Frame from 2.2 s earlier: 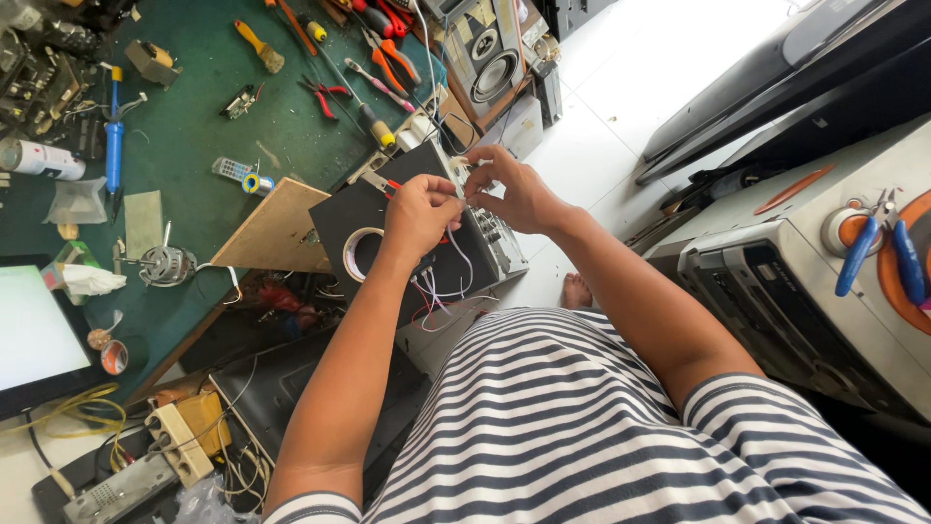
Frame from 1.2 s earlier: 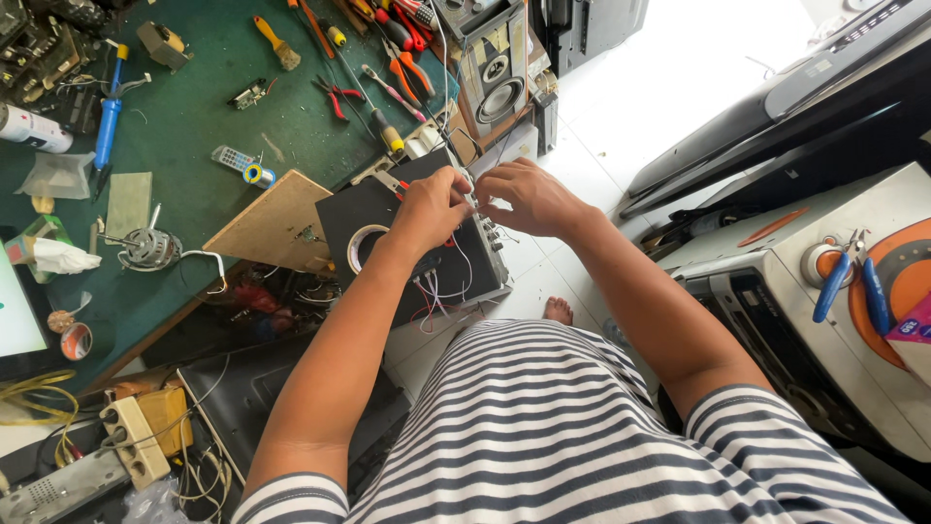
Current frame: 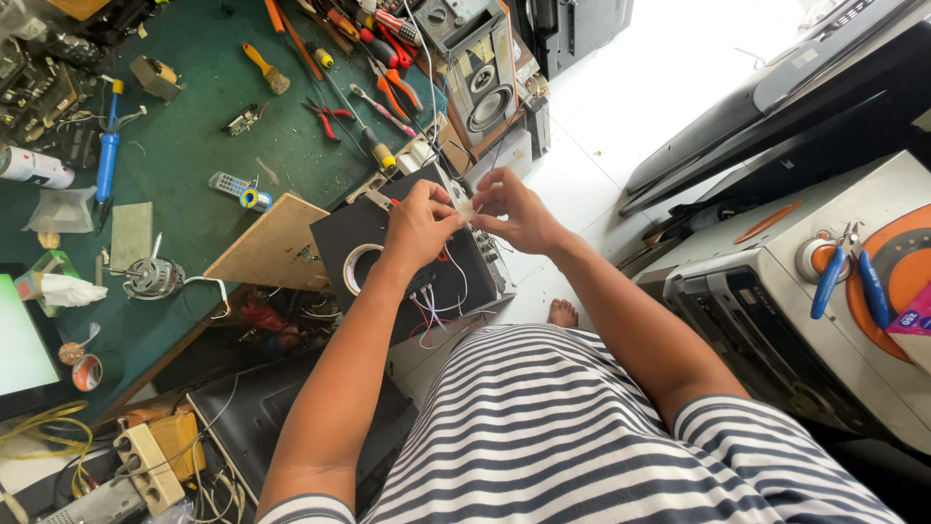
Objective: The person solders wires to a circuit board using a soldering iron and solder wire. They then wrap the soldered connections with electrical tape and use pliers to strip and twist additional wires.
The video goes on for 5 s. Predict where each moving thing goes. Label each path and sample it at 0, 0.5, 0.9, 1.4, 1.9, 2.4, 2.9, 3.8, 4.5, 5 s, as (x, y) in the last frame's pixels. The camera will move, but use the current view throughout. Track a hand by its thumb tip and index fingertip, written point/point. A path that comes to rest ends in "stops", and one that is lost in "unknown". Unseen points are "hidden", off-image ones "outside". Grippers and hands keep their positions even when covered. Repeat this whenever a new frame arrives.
left hand: (458, 222)/(445, 205) (458, 225)/(442, 205) (460, 223)/(445, 210) (457, 223)/(460, 229) (455, 224)/(458, 222) (455, 224)/(463, 222) (459, 227)/(462, 227) stops
right hand: (473, 223)/(479, 191) (469, 224)/(464, 212) (469, 223)/(468, 216) (472, 221)/(470, 205) (468, 231)/(469, 226) (466, 223)/(473, 218) (467, 223)/(476, 194) (463, 224)/(459, 215) (462, 232)/(463, 224) (468, 242)/(468, 235)

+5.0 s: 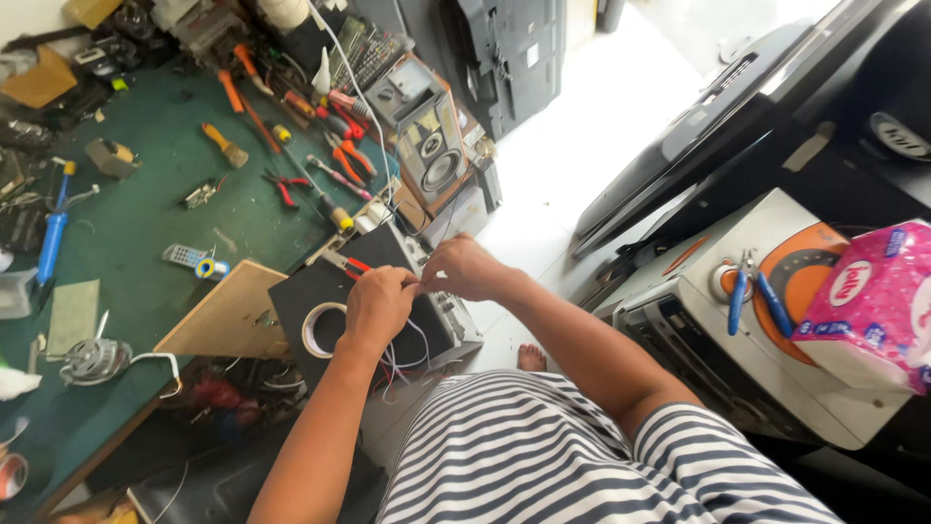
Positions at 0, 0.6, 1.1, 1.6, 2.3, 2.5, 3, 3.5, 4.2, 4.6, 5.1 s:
left hand: (415, 286)/(414, 285) (414, 283)/(414, 284) (414, 278)/(412, 281) (406, 274)/(403, 279) (408, 277)/(404, 270) (408, 271)/(409, 273) (413, 266)/(409, 269) (413, 268)/(412, 269) (411, 271)/(410, 266) (415, 270)/(411, 270) (402, 271)/(401, 272)
right hand: (421, 293)/(421, 287) (421, 289)/(426, 286) (422, 284)/(421, 283) (425, 279)/(423, 249) (421, 277)/(421, 259) (421, 278)/(420, 261) (421, 275)/(424, 268) (420, 284)/(422, 266) (419, 278)/(420, 272) stops

